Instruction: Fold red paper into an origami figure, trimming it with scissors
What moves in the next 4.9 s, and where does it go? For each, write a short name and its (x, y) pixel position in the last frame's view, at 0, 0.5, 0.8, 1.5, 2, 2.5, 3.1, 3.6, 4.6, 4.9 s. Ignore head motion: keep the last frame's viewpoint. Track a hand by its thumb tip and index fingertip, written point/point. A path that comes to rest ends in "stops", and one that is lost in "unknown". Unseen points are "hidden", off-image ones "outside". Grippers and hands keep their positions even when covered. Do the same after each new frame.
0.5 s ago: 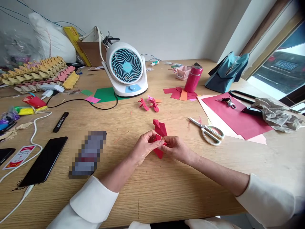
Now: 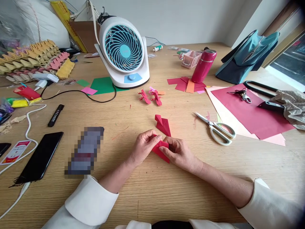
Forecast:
folded red paper: (162, 149) (159, 146) (160, 148) (163, 146) (162, 145) (162, 144) (163, 150) (164, 146) (152, 136) (152, 135)
white-handled scissors: (213, 126) (213, 126) (213, 126) (213, 126) (213, 126) (213, 126) (213, 126) (213, 126) (212, 125) (201, 127)
left hand: (162, 136)/(157, 144) (156, 131)/(154, 141) (158, 133)/(157, 143) (163, 140)/(163, 140) (160, 140)/(159, 139) (164, 140)/(160, 140) (167, 144)/(161, 147) (168, 142)/(165, 141) (158, 132)/(155, 135) (157, 133)/(154, 136)
right hand: (160, 148)/(165, 152) (160, 150)/(165, 150) (158, 149)/(162, 149) (162, 144)/(165, 147) (162, 145)/(165, 149) (162, 144)/(165, 147) (165, 141)/(167, 143) (169, 137)/(171, 139) (214, 130)/(218, 130) (203, 134)/(201, 133)

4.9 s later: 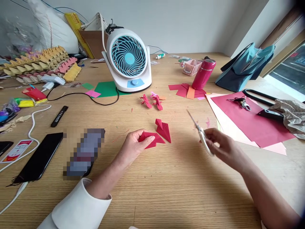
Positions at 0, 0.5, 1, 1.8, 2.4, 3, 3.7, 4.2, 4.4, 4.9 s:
white-handled scissors: (201, 132) (179, 159) (177, 161) (177, 161) (176, 159) stops
left hand: (156, 137)/(154, 139) (153, 137)/(150, 141) (153, 138)/(148, 143) (155, 138)/(150, 142) (155, 138)/(151, 140) (157, 138)/(153, 140) (156, 139)/(152, 141) (157, 138)/(153, 140) stops
right hand: (202, 139)/(201, 139) (175, 170)/(179, 174) (174, 171)/(178, 175) (174, 170)/(177, 175) (172, 168)/(178, 174) (173, 167)/(178, 173) (173, 169)/(179, 174) (174, 166)/(180, 172) (173, 166)/(180, 172) (174, 167)/(184, 171)

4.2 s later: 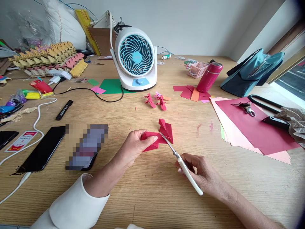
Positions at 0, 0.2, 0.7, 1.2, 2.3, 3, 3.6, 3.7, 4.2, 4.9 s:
folded red paper: (153, 140) (153, 140) (154, 142) (154, 142) (156, 144) (156, 143) (155, 142) (155, 142) (156, 142) (158, 144)
white-handled scissors: (179, 159) (179, 159) (179, 158) (179, 157) (179, 156) (179, 155) (180, 156) (180, 156) (181, 155) (216, 132)
right hand: (176, 167)/(182, 173) (176, 166)/(182, 173) (177, 168)/(186, 173) (179, 165)/(187, 170) (181, 163)/(189, 169) (178, 165)/(188, 169) (181, 165)/(191, 170) (181, 164)/(192, 169) (182, 163)/(192, 170) (216, 135)/(217, 138)

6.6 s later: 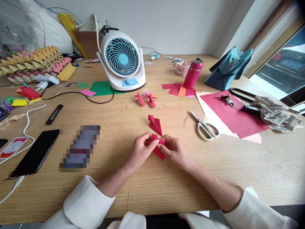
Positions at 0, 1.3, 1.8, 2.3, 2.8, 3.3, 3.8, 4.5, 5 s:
folded red paper: (159, 146) (158, 147) (159, 149) (158, 149) (159, 148) (159, 149) (162, 148) (165, 152) (165, 153)
left hand: (158, 140)/(155, 144) (161, 142)/(159, 139) (160, 143)/(156, 142) (159, 142)/(156, 141) (160, 142)/(157, 142) (160, 143)/(158, 143) (159, 143)/(160, 147) (161, 148)/(164, 151) (162, 152)/(164, 155)
right hand: (155, 145)/(160, 148) (159, 141)/(159, 147) (158, 143)/(156, 148) (158, 143)/(158, 149) (158, 143)/(158, 148) (158, 143)/(158, 148) (161, 142)/(161, 145) (162, 144)/(164, 149) (161, 145)/(162, 150)

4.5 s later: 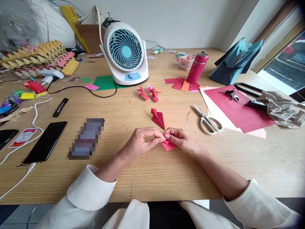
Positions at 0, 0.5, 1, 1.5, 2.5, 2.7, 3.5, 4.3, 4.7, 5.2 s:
folded red paper: (168, 143) (167, 144) (166, 144) (166, 140) (161, 139) (160, 138) (163, 139) (161, 140) (160, 140) (161, 137)
left hand: (164, 139)/(167, 142) (164, 143)/(166, 146) (159, 140)/(164, 145) (157, 136)/(161, 139) (161, 134)/(159, 138) (160, 133)/(157, 138) (161, 136)/(159, 138) (159, 134)/(155, 135) (159, 134)/(156, 134) (162, 136)/(159, 137)
right hand: (164, 135)/(166, 141) (164, 137)/(164, 142) (163, 138)/(164, 142) (164, 133)/(165, 138) (162, 133)/(162, 138) (162, 134)/(162, 138) (163, 132)/(164, 138) (159, 139)/(154, 141) stops

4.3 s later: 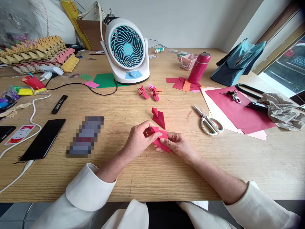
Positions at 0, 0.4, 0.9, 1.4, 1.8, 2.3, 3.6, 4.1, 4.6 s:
folded red paper: (161, 139) (161, 140) (161, 137) (160, 138) (160, 138) (159, 139) (156, 129) (152, 129) (150, 127)
left hand: (160, 133)/(156, 134) (160, 133)/(156, 134) (163, 136)/(159, 137) (163, 134)/(158, 138) (157, 128)/(151, 140) (160, 130)/(156, 137) (157, 126)/(154, 128) (155, 125)/(151, 128) (154, 128)/(150, 131)
right hand: (159, 139)/(154, 140) (159, 139)/(155, 143) (160, 138)/(156, 141) (158, 139)/(155, 142) (159, 139)/(154, 142) (156, 142)/(155, 146) (154, 146)/(157, 153) unknown

